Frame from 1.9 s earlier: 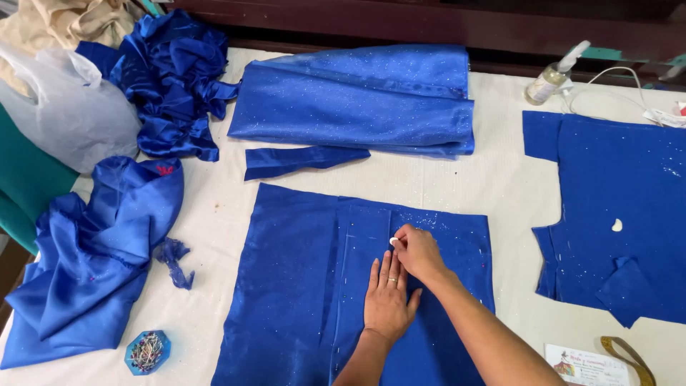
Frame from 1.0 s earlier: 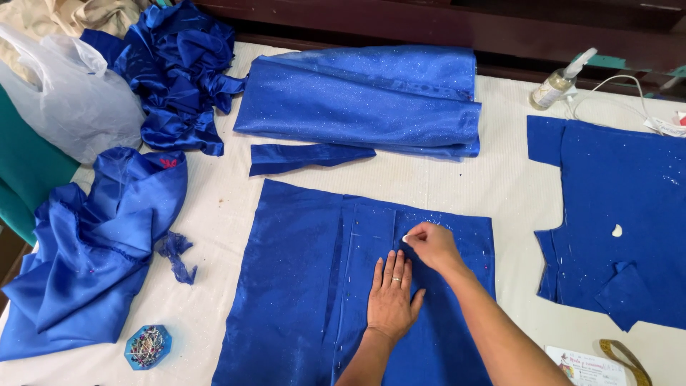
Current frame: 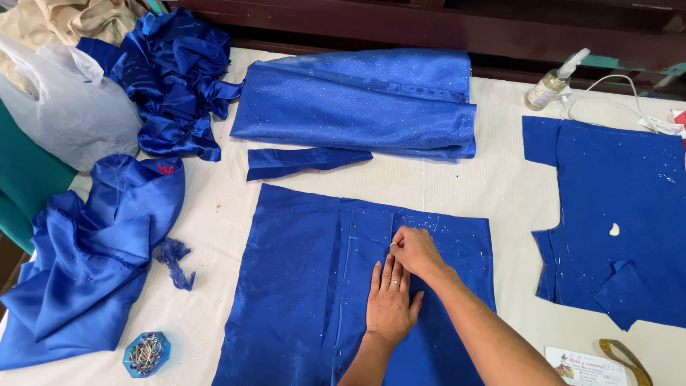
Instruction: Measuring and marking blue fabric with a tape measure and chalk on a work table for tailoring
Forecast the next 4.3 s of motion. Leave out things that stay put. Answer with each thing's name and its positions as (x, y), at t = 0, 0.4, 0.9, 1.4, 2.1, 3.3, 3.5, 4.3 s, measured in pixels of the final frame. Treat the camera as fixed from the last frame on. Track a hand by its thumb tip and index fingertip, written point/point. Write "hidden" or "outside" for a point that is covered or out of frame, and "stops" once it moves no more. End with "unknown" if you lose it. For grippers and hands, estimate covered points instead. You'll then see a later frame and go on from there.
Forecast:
white tailor's chalk: (393, 244) (393, 238) (460, 344) hidden hidden hidden hidden hidden
yellow and white tape measure: (628, 360) (628, 360) (628, 360) (628, 360) outside outside outside (491, 308)
right hand: (394, 246)/(393, 247) (393, 239)/(393, 242) (461, 340)/(451, 334) outside outside outside outside (455, 279)/(455, 286)

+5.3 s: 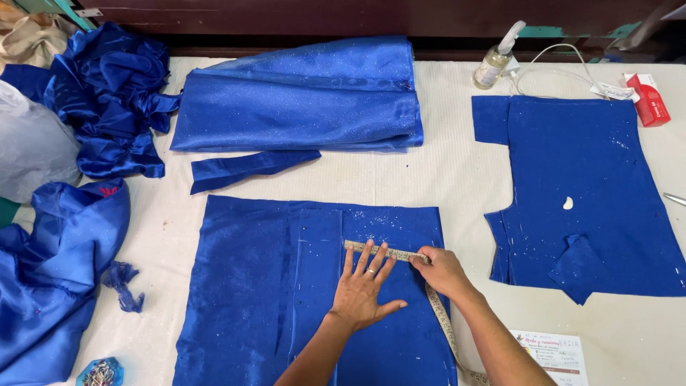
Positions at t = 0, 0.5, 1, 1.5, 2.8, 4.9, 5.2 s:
yellow and white tape measure: (429, 287) (430, 289) (439, 262) (401, 255) (396, 254) outside outside
left hand: (408, 304)/(396, 255) (409, 305)/(392, 254) (409, 306)/(396, 257) (409, 305)/(396, 258) (409, 304)/(396, 257) (325, 382)/(317, 382) (286, 367)/(279, 363)
right hand: (411, 256)/(416, 270) (410, 254)/(414, 269) (436, 253)/(447, 257) (408, 243)/(402, 239) (402, 231)/(403, 236) outside outside

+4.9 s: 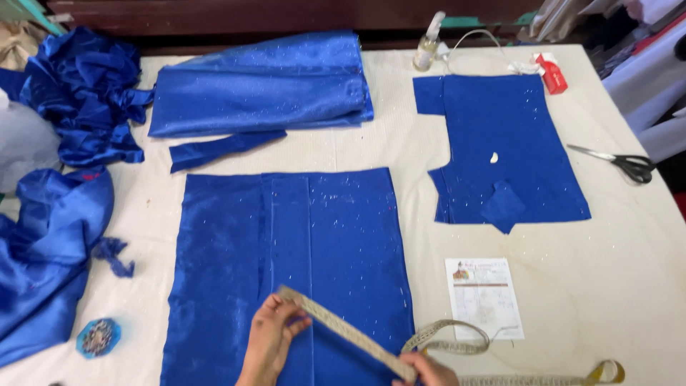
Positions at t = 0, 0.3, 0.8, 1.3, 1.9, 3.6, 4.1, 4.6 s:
yellow and white tape measure: (399, 362) (418, 352) (379, 376) outside outside outside (373, 346) (367, 264)
left hand: (299, 302)/(292, 302) (266, 296)/(260, 295) (67, 329)/(78, 315) (26, 344)/(30, 339) outside unknown
right hand: (393, 383)/(398, 357) (430, 373)/(425, 349) outside outside outside outside unknown

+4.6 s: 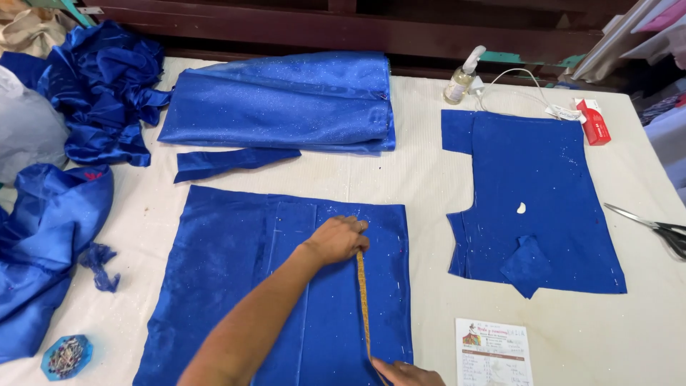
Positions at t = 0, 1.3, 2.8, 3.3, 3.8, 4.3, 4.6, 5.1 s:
yellow and white tape measure: (364, 311) (358, 329) (388, 341) (386, 333) (382, 335) (374, 337) (375, 337) (380, 336)
left hand: (360, 245)/(362, 250) (360, 280)/(361, 253) (367, 322)/(359, 248) (366, 323)/(358, 247) (368, 322)/(359, 248) (371, 320)/(359, 247) (369, 322)/(360, 249) (367, 325)/(360, 249)
right hand: outside/(372, 357) (380, 375)/(363, 338) (406, 358)/(407, 345) (409, 346)/(403, 341) (414, 352)/(387, 335) (406, 353)/(374, 335) (402, 348)/(378, 332) (409, 342)/(390, 318)

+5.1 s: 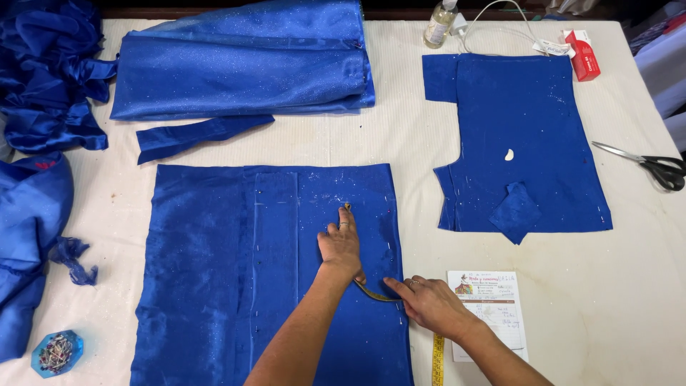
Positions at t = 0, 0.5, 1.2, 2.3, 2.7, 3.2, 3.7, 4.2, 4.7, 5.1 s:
white tailor's chalk: hidden hidden hidden hidden hidden hidden hidden hidden (441, 290) (413, 297)
yellow and white tape measure: (377, 297) (378, 296) (362, 289) (377, 298) (378, 299) (377, 299) (379, 299) (350, 264) (405, 306) (403, 307)
left hand: (363, 287)/(349, 213) (366, 279)/(347, 211) (350, 259)/(346, 212) (351, 258)/(346, 212) (350, 258)/(347, 212) (350, 256)/(348, 212) (351, 259)/(347, 212) (389, 291)/(394, 266) (392, 303)/(396, 303) (393, 304)/(397, 304)
right hand: (406, 300)/(386, 278) (405, 304)/(388, 292) (399, 302)/(364, 291) (404, 300)/(378, 278) (405, 303)/(383, 276) (405, 302)/(384, 276) (403, 303)/(383, 277) (403, 307)/(388, 276) (430, 293)/(421, 284) (410, 303)/(405, 294)

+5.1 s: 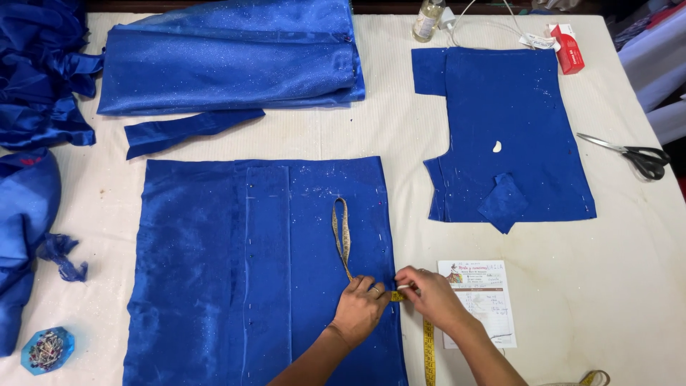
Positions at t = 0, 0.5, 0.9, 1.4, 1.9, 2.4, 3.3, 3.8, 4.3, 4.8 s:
white tailor's chalk: (403, 286) (401, 287) (399, 287) (407, 284) (391, 289) (386, 291) (363, 236) (341, 209) (340, 209) (341, 234)
yellow and white tape measure: (393, 296) (390, 296) (393, 297) (362, 299) (362, 300) (362, 301) (391, 359) stops
left hand: (383, 293)/(387, 294) (382, 293)/(386, 294) (382, 295)/(387, 295) (399, 338)/(399, 325) (402, 337)/(401, 315) (403, 337)/(401, 314) (356, 318)/(342, 282) (330, 302)/(310, 267) stops
right hand: (400, 292)/(395, 283) (396, 290)/(393, 291) (401, 294)/(398, 288) (403, 288)/(408, 287) (394, 294)/(396, 291) (390, 292)/(392, 292) (361, 240)/(361, 233) (338, 210)/(341, 210) (338, 210)/(342, 211) (339, 236)/(342, 237)

